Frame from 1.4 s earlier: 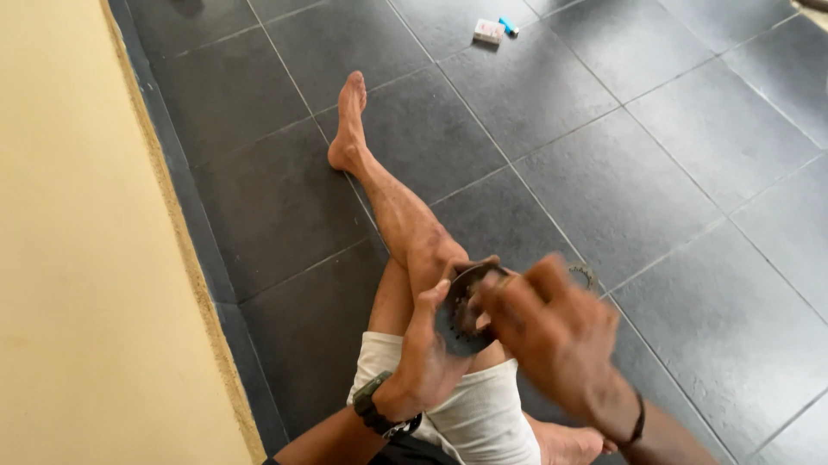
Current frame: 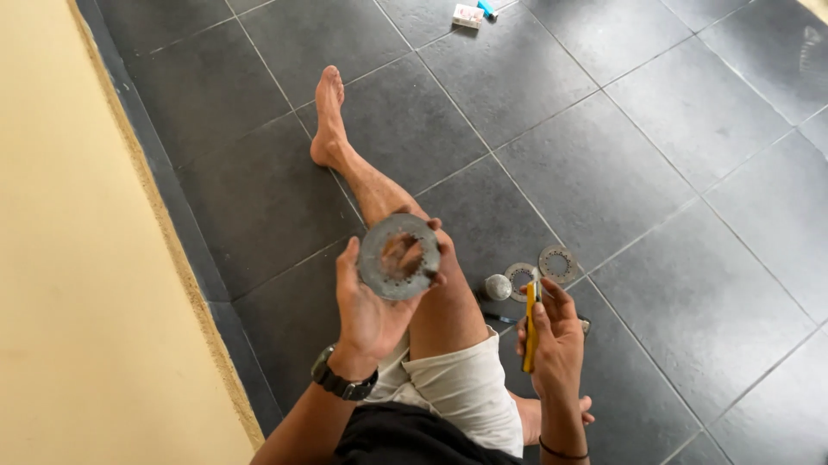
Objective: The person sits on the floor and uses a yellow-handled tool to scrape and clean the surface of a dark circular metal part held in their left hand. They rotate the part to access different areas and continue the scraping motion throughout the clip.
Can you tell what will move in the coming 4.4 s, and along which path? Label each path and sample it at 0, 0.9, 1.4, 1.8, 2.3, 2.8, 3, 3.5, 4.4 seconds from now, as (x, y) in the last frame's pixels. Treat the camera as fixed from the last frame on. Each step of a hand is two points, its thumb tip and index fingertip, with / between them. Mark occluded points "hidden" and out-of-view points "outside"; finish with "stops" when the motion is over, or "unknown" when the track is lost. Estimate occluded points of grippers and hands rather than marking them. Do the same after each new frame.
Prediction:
yellow-handled utility knife: (530, 325) (444, 226) (442, 235) (444, 231) (415, 264) (414, 254) (405, 261) (416, 237) (424, 229)
left hand: (353, 237)/(411, 209) (365, 220)/(418, 192) (365, 220)/(422, 196) (363, 229)/(410, 207) (351, 230)/(412, 210) (353, 235)/(401, 202) (357, 234)/(406, 199) (350, 237)/(389, 217) (344, 247)/(383, 233)
right hand: (540, 303)/(540, 281) (446, 242)/(440, 209) (441, 256)/(431, 220) (445, 247)/(434, 215) (419, 282)/(404, 251) (419, 273)/(402, 241) (409, 278)/(394, 252) (424, 257)/(407, 225) (426, 247)/(416, 215)

